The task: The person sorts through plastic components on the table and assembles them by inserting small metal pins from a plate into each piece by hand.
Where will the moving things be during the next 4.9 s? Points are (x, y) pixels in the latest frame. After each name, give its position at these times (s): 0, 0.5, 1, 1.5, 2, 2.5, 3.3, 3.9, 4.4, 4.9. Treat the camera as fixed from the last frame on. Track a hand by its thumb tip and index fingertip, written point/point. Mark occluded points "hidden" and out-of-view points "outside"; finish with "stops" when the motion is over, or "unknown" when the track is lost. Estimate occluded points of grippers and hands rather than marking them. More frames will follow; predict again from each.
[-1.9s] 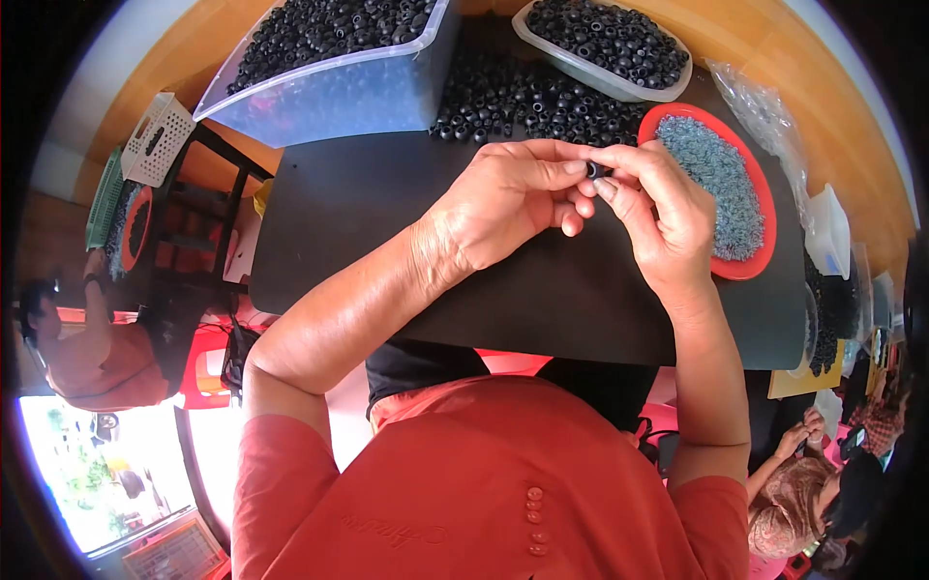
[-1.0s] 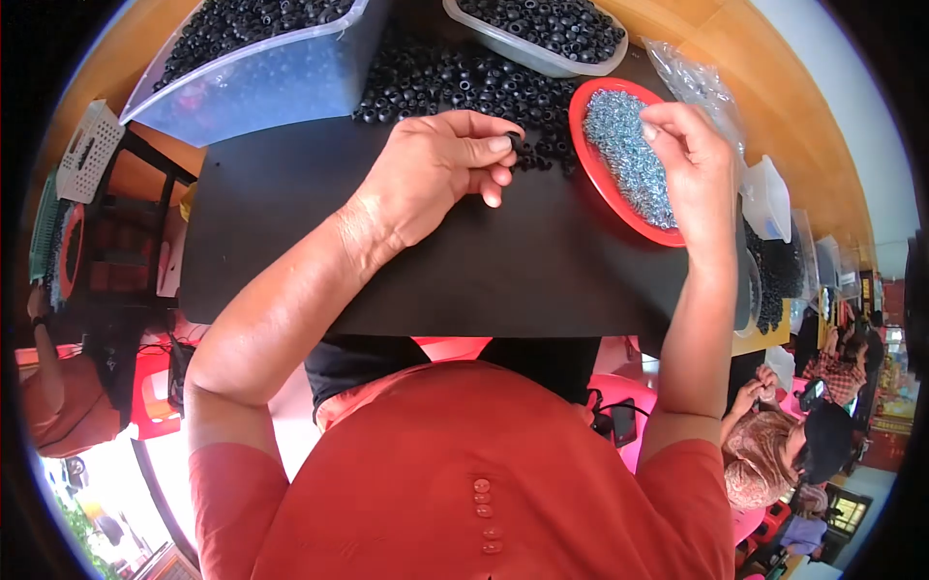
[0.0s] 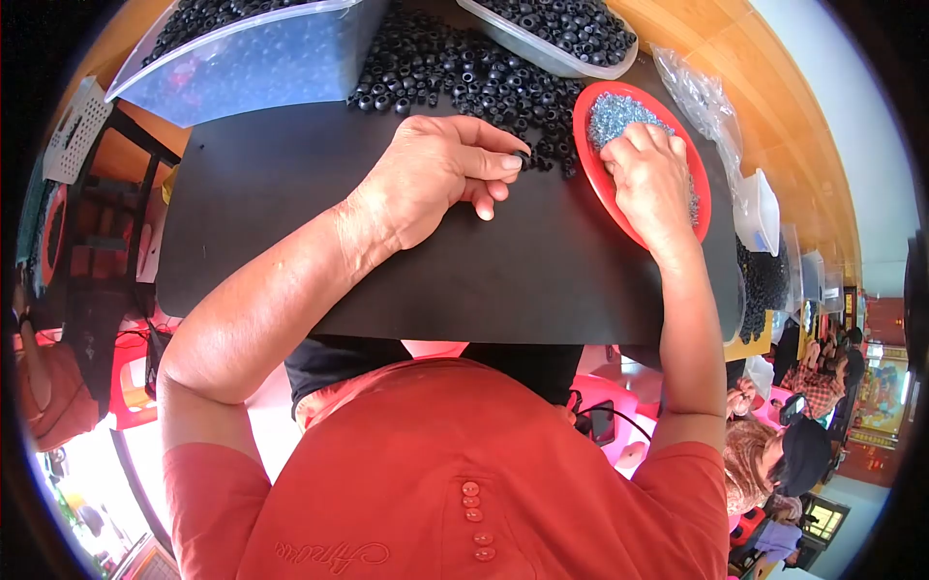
black plastic bead: (523, 159) (523, 161) (524, 162) (525, 163) (524, 161) (524, 163) (524, 162) (525, 163) (525, 163) (535, 211)
right hand: (619, 163)/(607, 154) (617, 160)/(614, 148) (619, 172)/(615, 166) (612, 177)/(610, 171) (611, 177)/(612, 171) (613, 179)/(610, 172) (616, 184)/(612, 174) (617, 183)/(610, 173) (616, 184)/(612, 179) (611, 164)/(611, 156)

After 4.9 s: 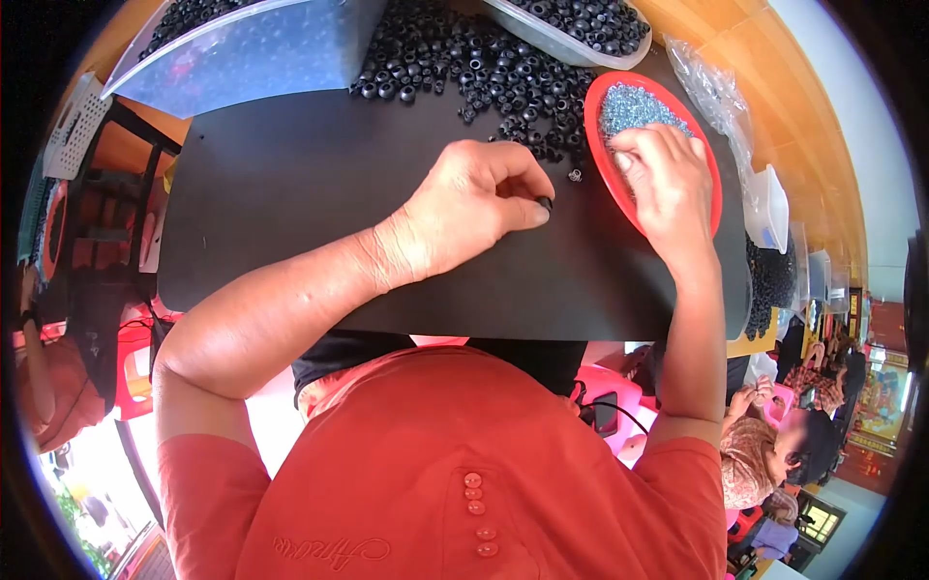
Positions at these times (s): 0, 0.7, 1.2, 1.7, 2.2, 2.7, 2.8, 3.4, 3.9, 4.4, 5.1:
black plastic bead: (544, 204) (542, 209) (543, 210) (532, 201) (526, 189) (523, 165) (524, 163) (519, 165) (519, 166) (519, 149) (518, 124)
left hand: (539, 211)/(542, 199) (534, 218)/(538, 208) (534, 219)/(539, 206) (523, 206)/(538, 192) (517, 192)/(529, 172) (513, 166)/(524, 149) (512, 163)/(523, 147) (509, 169)/(522, 149) (510, 167)/(518, 147) (520, 145)/(521, 135) (503, 118)/(512, 116)
right hand: (624, 157)/(624, 149) (594, 173)/(588, 161) (583, 171)/(581, 161) (571, 215)/(587, 208) (545, 219)/(559, 207) (542, 214)/(558, 207) (542, 219)/(556, 209) (536, 239)/(551, 230) (537, 240)/(551, 224) (572, 188)/(569, 171) (542, 134)/(527, 108)

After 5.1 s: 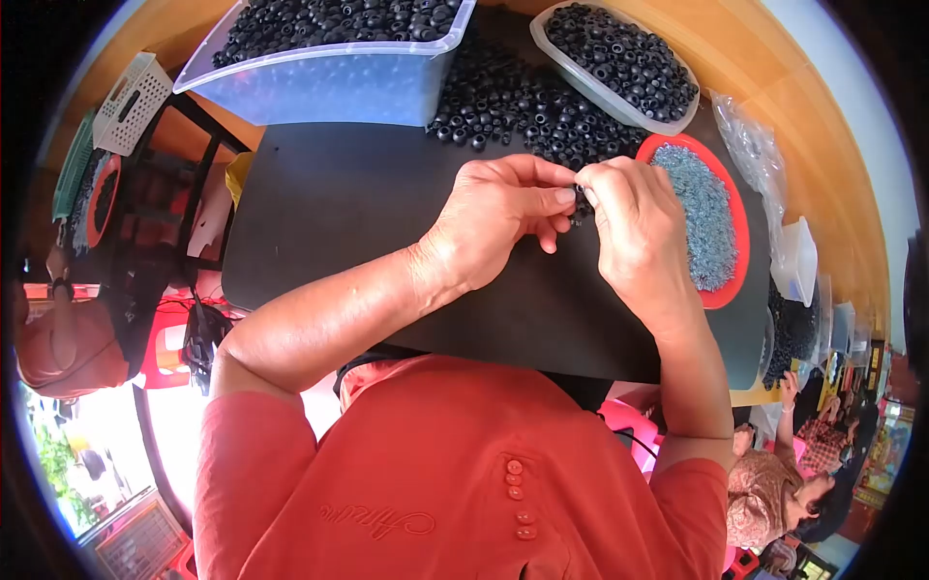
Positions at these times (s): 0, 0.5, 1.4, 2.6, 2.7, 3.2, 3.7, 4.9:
black plastic bead: (578, 193) (574, 197) (570, 194) (599, 302) (597, 310) (596, 256) (590, 182) (566, 114)
small metal pin: hidden hidden (578, 194) (580, 175) hidden hidden hidden hidden
left hand: (566, 186)/(572, 182) (564, 195)/(567, 188) (569, 203)/(565, 191) (591, 310)/(595, 303) (588, 321)/(591, 313) (587, 319)/(590, 311) (572, 172)/(585, 178) (544, 106)/(553, 107)
right hand: (597, 204)/(587, 183) (590, 198)/(581, 183) (589, 196)/(592, 191) (588, 179)/(587, 168) (575, 175)/(572, 163) (535, 174)/(539, 159) (541, 170)/(553, 157) (532, 191)/(530, 183)

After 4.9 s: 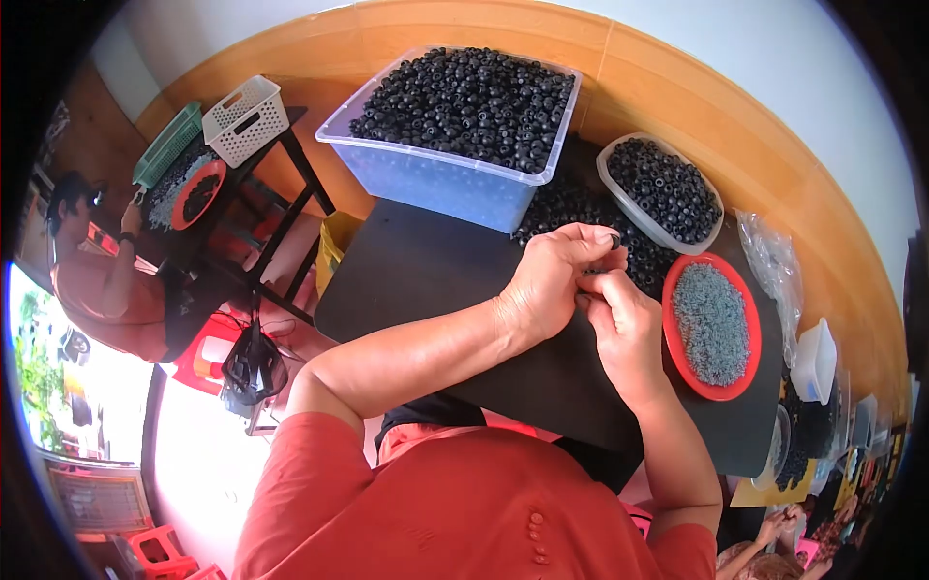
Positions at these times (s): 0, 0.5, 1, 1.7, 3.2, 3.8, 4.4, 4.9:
black plastic bead: (615, 239) (623, 266) (619, 270) (618, 272) (613, 269) (622, 278) hidden hidden
left hand: (601, 233)/(607, 234) (617, 267)/(621, 259) (613, 268)/(616, 262) (614, 271)/(614, 264) (602, 264)/(608, 263) (606, 271)/(621, 271) (595, 190)/(598, 178) (625, 293)/(634, 286)
right hand: (586, 293)/(586, 287) (640, 267)/(639, 254) (631, 270)/(628, 257) (631, 270)/(627, 258) (607, 283)/(617, 257) (619, 281)/(626, 266) (684, 260)/(695, 241) (714, 289)/(713, 284)

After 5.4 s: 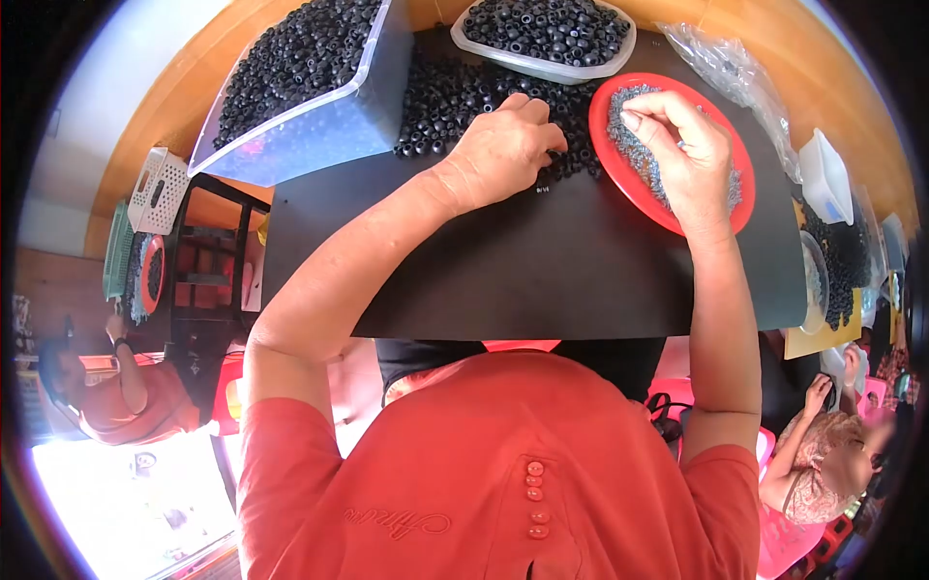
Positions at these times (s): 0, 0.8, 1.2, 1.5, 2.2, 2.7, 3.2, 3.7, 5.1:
black plastic bead: hidden hidden hidden (607, 255) (543, 191) (494, 150) (492, 161) (489, 171) (511, 173)
left hand: (543, 160)/(556, 145) (558, 135)/(562, 120) (552, 140)/(559, 131) (534, 133)/(539, 121) (581, 257)/(585, 240) (478, 145)/(493, 134) (482, 163)/(485, 127) (475, 159)/(480, 151) (491, 162)/(499, 154)
right hand: (631, 115)/(635, 112) (596, 131)/(607, 134) (566, 151)/(573, 147) (623, 109)/(620, 111) (638, 111)/(633, 107) (525, 153)/(521, 144) (514, 165)/(498, 150) (513, 185)/(515, 168) (514, 178)/(509, 160)

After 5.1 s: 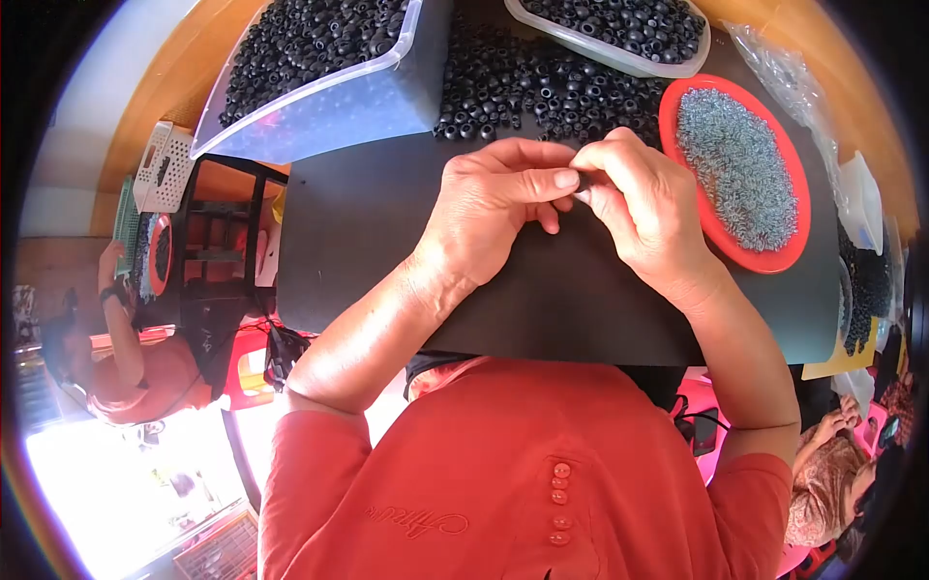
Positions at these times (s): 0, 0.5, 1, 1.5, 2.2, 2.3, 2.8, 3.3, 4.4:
black plastic bead: (582, 181) (571, 164) (571, 167) (575, 177) (580, 171) (577, 174) (570, 179) (540, 141) hidden
left hand: (563, 167)/(568, 155) (559, 165)/(563, 156) (563, 178)/(563, 153) (566, 187)/(574, 164) (561, 184)/(578, 155) (562, 187)/(569, 160) (566, 192)/(562, 169) (536, 145)/(531, 148) (540, 154)/(541, 164)
right hand: (586, 189)/(588, 170) (600, 173)/(598, 162) (594, 180)/(589, 161) (596, 190)/(588, 168) (602, 183)/(595, 165) (601, 188)/(598, 171) (599, 198)/(599, 183) (599, 181)/(594, 174) (628, 368)/(601, 279)

